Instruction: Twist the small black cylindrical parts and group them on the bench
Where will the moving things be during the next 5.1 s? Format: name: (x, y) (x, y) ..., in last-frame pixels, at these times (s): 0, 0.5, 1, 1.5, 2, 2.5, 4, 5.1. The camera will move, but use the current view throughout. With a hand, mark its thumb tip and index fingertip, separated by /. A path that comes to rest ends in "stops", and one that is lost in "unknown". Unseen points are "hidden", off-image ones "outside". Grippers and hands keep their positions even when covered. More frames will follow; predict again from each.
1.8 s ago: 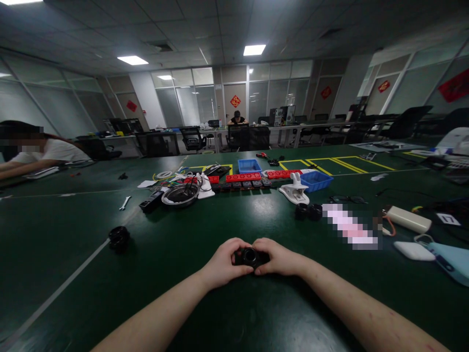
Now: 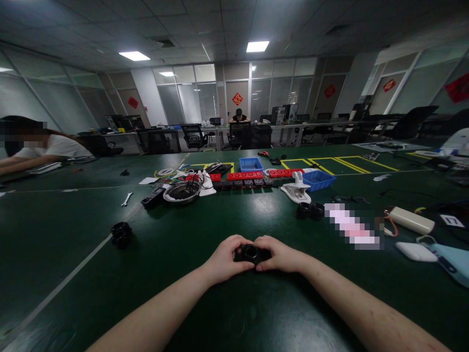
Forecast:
right hand: (257, 271)/(251, 256) (257, 272)/(249, 256) (254, 275)/(253, 253) (249, 272)/(253, 250) (259, 274)/(252, 256) (258, 273)/(252, 256) (258, 271)/(252, 257) (247, 267)/(256, 251)

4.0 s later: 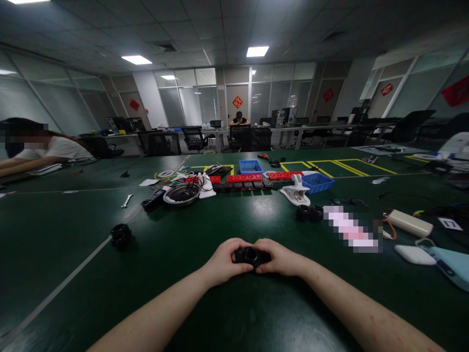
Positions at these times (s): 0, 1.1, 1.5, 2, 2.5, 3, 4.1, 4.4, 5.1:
right hand: (257, 274)/(251, 260) (246, 270)/(255, 254) (257, 274)/(250, 257) (257, 277)/(250, 256) (249, 271)/(256, 255) (256, 274)/(248, 254) (257, 277)/(251, 260) (253, 271)/(257, 258) (256, 272)/(247, 252)

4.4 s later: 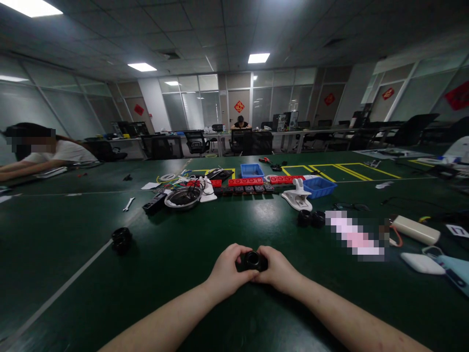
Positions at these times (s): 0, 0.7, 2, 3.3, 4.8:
right hand: (254, 278)/(259, 265) (257, 279)/(248, 258) (251, 272)/(255, 260) (256, 282)/(256, 265) (259, 282)/(253, 266)

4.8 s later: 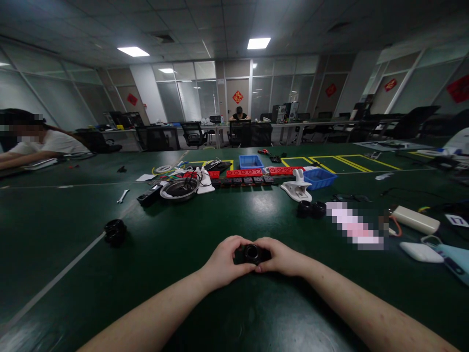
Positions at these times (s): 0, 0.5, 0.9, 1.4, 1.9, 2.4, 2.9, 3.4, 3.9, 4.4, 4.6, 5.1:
right hand: (257, 272)/(251, 257) (250, 265)/(257, 253) (251, 275)/(246, 251) (257, 274)/(250, 259) (256, 272)/(251, 259) (253, 272)/(258, 257) (252, 275)/(247, 249) (257, 277)/(251, 259) (255, 275)/(250, 258) (254, 274)/(249, 257) (254, 274)/(251, 257) (246, 267)/(255, 254)

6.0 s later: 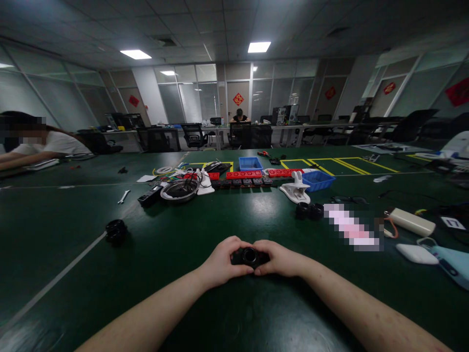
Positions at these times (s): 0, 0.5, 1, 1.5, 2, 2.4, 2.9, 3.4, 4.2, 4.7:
right hand: (257, 276)/(250, 262) (253, 276)/(253, 257) (246, 274)/(246, 249) (257, 276)/(249, 260) (257, 275)/(252, 263) (253, 275)/(252, 259) (245, 269)/(249, 251) (254, 275)/(252, 262) (253, 274)/(248, 257) (245, 268)/(253, 254)

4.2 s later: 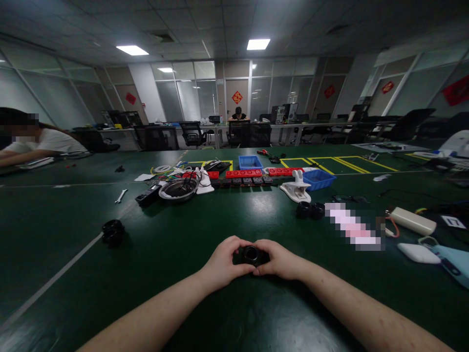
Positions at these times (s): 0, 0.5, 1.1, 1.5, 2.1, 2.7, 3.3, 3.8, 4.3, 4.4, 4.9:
right hand: (255, 275)/(249, 257) (246, 269)/(254, 254) (261, 282)/(250, 262) (260, 281)/(253, 265) (248, 269)/(252, 254) (258, 277)/(251, 262) (256, 277)/(254, 260) (247, 269)/(256, 258) (258, 276)/(248, 260) stops

